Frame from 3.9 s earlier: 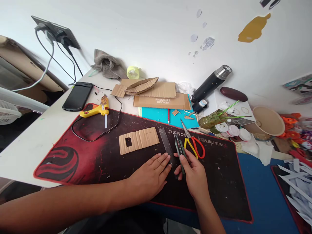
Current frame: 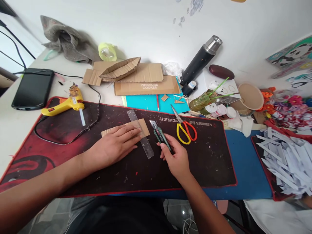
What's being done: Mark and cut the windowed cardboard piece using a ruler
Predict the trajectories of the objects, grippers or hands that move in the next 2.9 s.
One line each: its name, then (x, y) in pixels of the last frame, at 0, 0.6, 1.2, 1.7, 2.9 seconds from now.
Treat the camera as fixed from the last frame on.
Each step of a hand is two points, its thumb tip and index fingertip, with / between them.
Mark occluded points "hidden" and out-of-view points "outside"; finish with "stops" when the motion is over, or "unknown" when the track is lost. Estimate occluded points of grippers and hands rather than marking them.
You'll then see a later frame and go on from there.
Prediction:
clear plastic ruler: (140, 134) (138, 128) (141, 125) (142, 124) (137, 130)

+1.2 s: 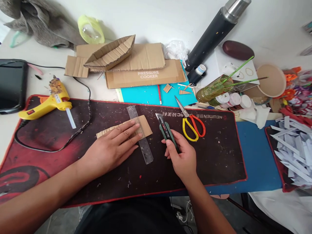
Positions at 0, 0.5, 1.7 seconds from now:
dark green utility knife: (167, 133) (167, 132) (160, 135)
right hand: (167, 139)/(165, 131) (167, 140)/(165, 131) (161, 142)/(159, 134)

